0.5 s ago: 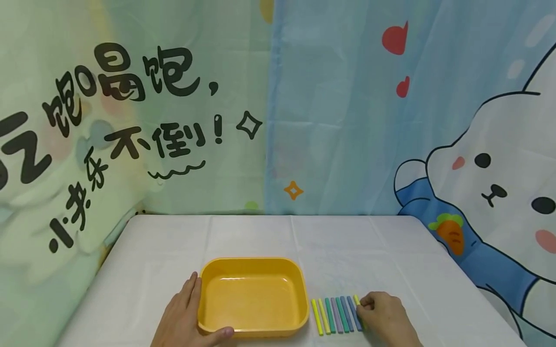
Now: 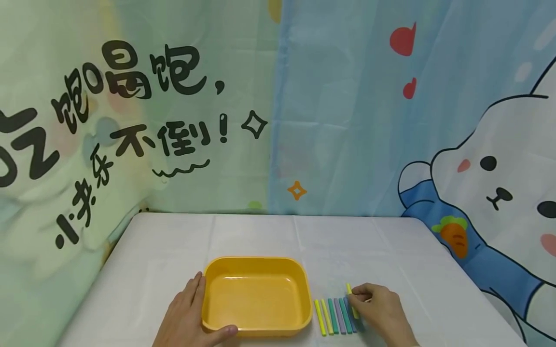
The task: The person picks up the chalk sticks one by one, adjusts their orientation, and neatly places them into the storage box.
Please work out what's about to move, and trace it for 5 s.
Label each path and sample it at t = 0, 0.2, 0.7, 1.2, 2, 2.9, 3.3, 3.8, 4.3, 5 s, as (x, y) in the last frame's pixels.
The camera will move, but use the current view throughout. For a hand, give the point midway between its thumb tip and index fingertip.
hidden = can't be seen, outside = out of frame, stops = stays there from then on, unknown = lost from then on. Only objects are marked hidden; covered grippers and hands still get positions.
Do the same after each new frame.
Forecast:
yellow chalk stick: (353, 302) (344, 296) (315, 287) (288, 285) (250, 295) (228, 300) stops
right hand: (363, 288) (356, 282) (328, 273) (304, 272) (270, 281) (251, 290) (255, 291) (250, 290) (260, 281) (297, 271)

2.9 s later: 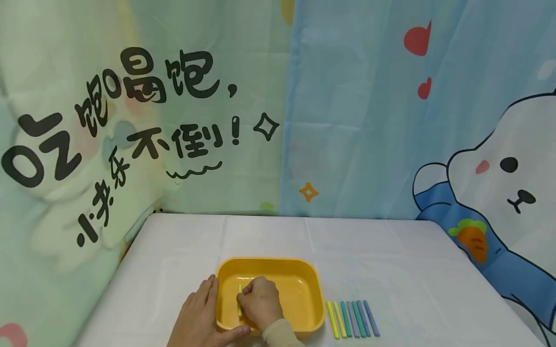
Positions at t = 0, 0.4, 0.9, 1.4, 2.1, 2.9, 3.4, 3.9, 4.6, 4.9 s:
right hand: (263, 292) (266, 293) (262, 291) (272, 283) (309, 273) (351, 276) (379, 287) (389, 301) (383, 306) (381, 306)

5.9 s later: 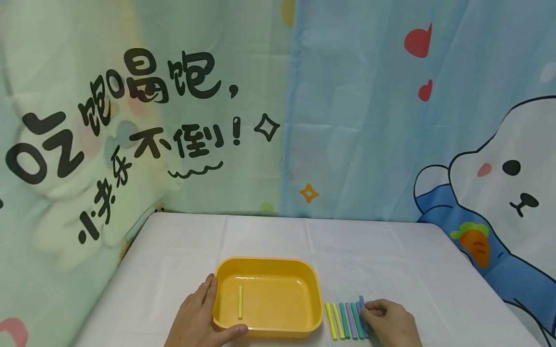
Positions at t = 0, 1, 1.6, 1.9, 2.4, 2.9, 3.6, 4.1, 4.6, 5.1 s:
blue chalk stick: (365, 313) (326, 288) (308, 277) (294, 274) (274, 281) (261, 286) (252, 289) (247, 296) (245, 300) (243, 302)
right hand: (374, 301) (340, 273) (323, 263) (310, 259) (293, 265) (280, 274) (271, 278) (267, 286) (264, 290) (264, 292)

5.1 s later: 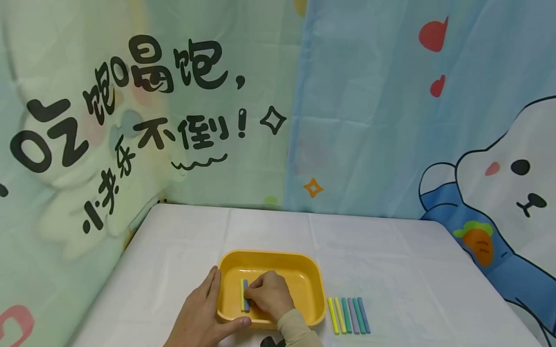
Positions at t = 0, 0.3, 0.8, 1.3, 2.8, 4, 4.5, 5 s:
right hand: (267, 286) (268, 287) (276, 286) (289, 282) (348, 276) (376, 300) stops

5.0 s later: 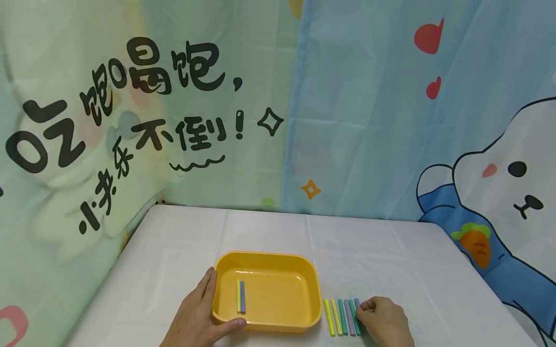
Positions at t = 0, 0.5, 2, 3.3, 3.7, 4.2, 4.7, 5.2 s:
blue chalk stick: (361, 316) (361, 315) (342, 301) (302, 285) (289, 289) (274, 289) (262, 289) (252, 291)
right hand: (372, 304) (374, 304) (355, 288) (318, 272) (307, 274) (293, 276) (282, 277) (272, 279)

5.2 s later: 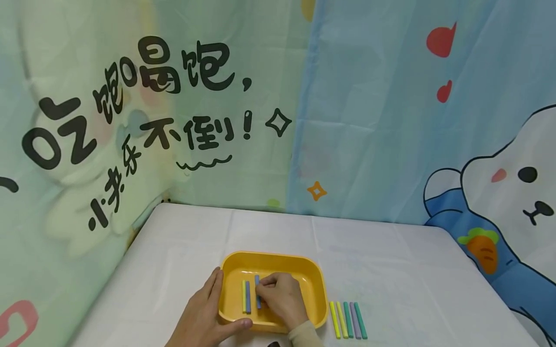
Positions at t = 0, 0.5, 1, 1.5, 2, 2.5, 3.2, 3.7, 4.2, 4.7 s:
right hand: (278, 280) (275, 283) (274, 284) (274, 280) (289, 275) (304, 272) (328, 270) (345, 272) (370, 285) (375, 306)

